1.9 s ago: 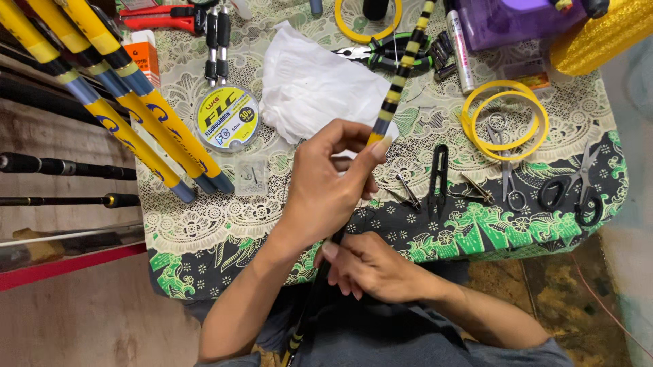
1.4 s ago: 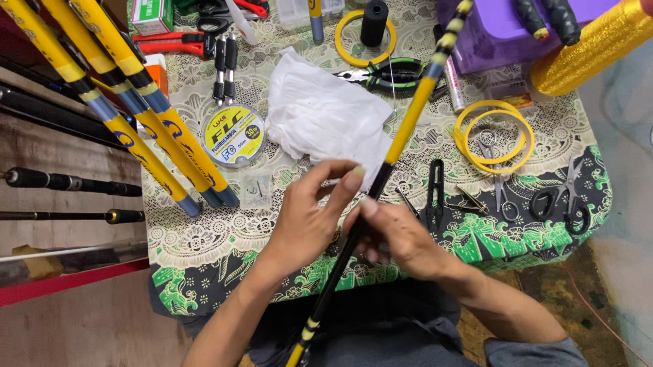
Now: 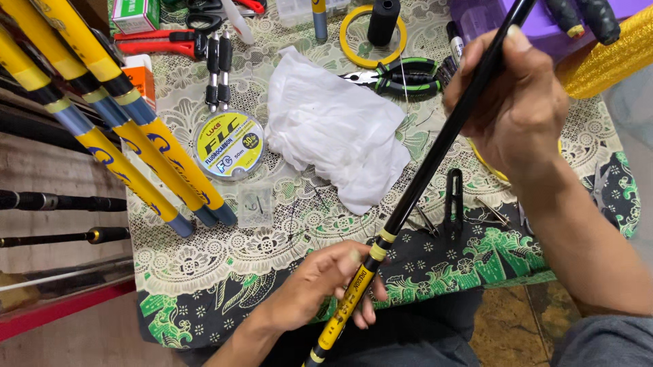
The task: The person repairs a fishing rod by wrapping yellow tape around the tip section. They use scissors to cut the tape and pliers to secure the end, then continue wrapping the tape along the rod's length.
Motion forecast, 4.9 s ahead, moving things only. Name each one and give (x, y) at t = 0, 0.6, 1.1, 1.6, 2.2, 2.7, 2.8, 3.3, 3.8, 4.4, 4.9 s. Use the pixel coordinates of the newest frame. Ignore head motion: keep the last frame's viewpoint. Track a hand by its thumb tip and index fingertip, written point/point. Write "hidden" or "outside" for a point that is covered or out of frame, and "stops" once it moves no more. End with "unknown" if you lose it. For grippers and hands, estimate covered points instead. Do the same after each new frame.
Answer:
yellow and black fishing rod: (420, 183) (394, 187) (416, 156) (421, 142) stops
yellow masking tape roll: (518, 149) (518, 149) (518, 149) (518, 149) (518, 149) (518, 149) (518, 149) (518, 149) (518, 149) (518, 149) (533, 145)
left hand: (356, 263)/(380, 268) (349, 276)/(349, 266) (352, 235)/(351, 216) (359, 210)/(357, 192) (356, 210)/(356, 192) (357, 212)/(354, 189) (358, 210)/(357, 191) (360, 209)/(359, 189) (360, 212)/(357, 189) (354, 222)/(347, 187) (361, 231)/(344, 182)
right hand: (519, 35)/(469, 65) (493, 75)/(458, 93) (524, 49)/(491, 74) (508, 60)/(488, 70) (501, 75)/(477, 81) (514, 100)/(501, 109) (493, 132)/(483, 129) (398, 214)/(379, 190) (391, 211)/(372, 184) (508, 156)/(515, 140) (505, 162)/(514, 155)

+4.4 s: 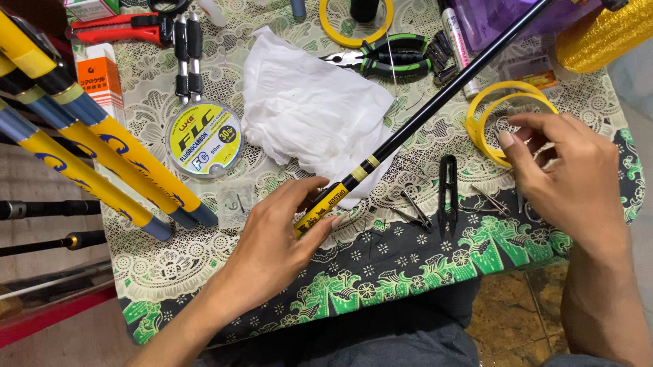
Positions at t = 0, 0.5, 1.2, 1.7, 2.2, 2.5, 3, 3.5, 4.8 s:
yellow masking tape roll: (518, 128) (532, 126) (420, 283) (401, 279) (384, 287) (383, 290) (372, 281) (367, 267) (374, 282)
black thread snips: (448, 195) (448, 195) (448, 195) (448, 195) (449, 205) (454, 207) (459, 196) (442, 192) (436, 212)
left hand: (337, 219)/(328, 182) (342, 231)/(321, 178) (436, 323)/(408, 230) (421, 314)/(389, 235) (415, 317)/(387, 239) (414, 317)/(389, 242) (409, 317)/(385, 239) (406, 315)/(383, 237) (406, 319)/(394, 238)
right hand: (503, 139)/(510, 121) (500, 146)/(509, 138) (432, 301)/(432, 293) (435, 192)/(463, 153) (448, 194)/(460, 154) (460, 194)/(452, 177) (477, 192)/(477, 174) (454, 201)/(443, 185) (405, 236)/(428, 202)

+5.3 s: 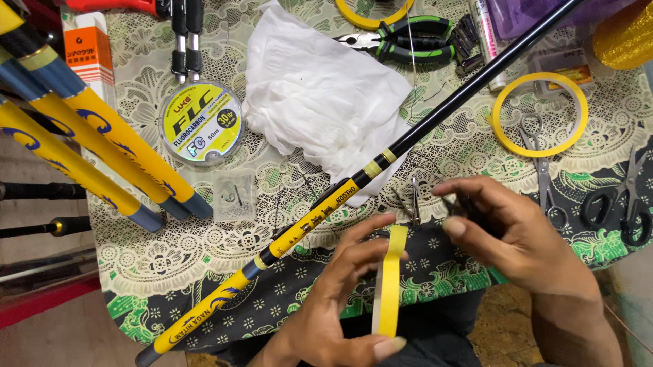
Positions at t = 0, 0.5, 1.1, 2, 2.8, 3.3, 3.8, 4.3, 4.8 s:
yellow masking tape roll: (388, 294) (411, 328) (412, 322) (410, 295) (411, 298) (403, 289) (394, 289) stops
black thread snips: (471, 212) (446, 227) (462, 230) (463, 247) (466, 236) (462, 220) (451, 213) (468, 222) (468, 222)
small yellow tape scrap: hidden hidden hidden hidden (427, 212) (444, 197) (440, 197) hidden hidden
left hand: (393, 341)/(397, 251) outside/(426, 298) outside/(423, 274) (423, 334)/(417, 251) (424, 336)/(418, 251) (420, 331)/(400, 245) (409, 333)/(390, 247) stops
right hand: (448, 223)/(433, 195) (431, 243)/(407, 206) (437, 241)/(419, 199) (435, 244)/(421, 238) (442, 231)/(422, 220) (437, 221)/(455, 196) (449, 201)/(451, 193) (441, 203)/(448, 203) (471, 190)/(467, 189)

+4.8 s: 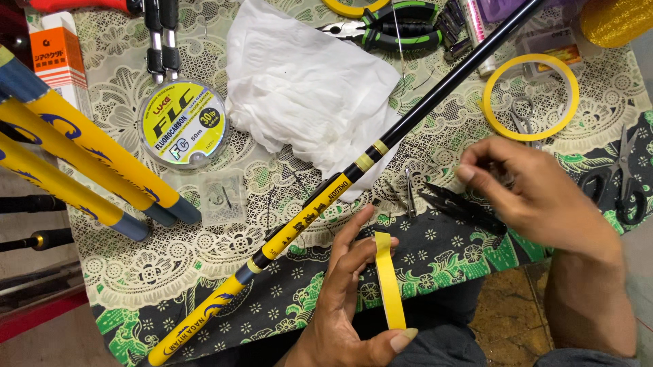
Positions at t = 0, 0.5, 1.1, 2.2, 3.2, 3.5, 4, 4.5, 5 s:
yellow masking tape roll: (389, 288) (395, 295) outside outside outside outside outside outside outside
left hand: (406, 333)/(382, 245) (412, 339)/(387, 249) outside (121, 347)/(194, 292) (124, 322)/(180, 289) (131, 315)/(189, 276) (125, 319)/(182, 284) (115, 335)/(160, 306) (96, 350)/(136, 333)
right hand: (464, 178)/(460, 177) (543, 136)/(545, 134) (416, 228)/(420, 222) (350, 228)/(360, 216) (323, 266)/(334, 257) (326, 268)/(338, 258) (334, 241)/(345, 229) (329, 229)/(340, 218) (298, 244)/(309, 237)

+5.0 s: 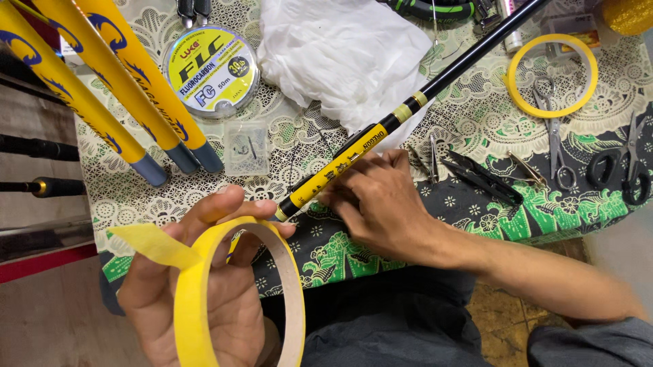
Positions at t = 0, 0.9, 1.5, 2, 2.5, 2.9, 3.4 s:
yellow masking tape roll: (239, 303) (247, 304) (239, 307) (249, 304) (392, 292) (389, 260) (372, 235)
small yellow tape scrap: hidden hidden (382, 167) (463, 169) (434, 186) (456, 179) (465, 160)
left hand: (151, 251)/(198, 232) (165, 245)/(216, 221) (157, 263)/(187, 234) (172, 261)/(198, 234) (355, 358)/(381, 236) (424, 284)/(414, 206) (436, 261)/(414, 194)
right hand: (326, 198)/(335, 194) (323, 196)/(340, 194) (384, 174)/(390, 176) (470, 174)/(475, 180) (439, 190)/(447, 191) (459, 183)/(467, 184) (468, 158)/(475, 163)

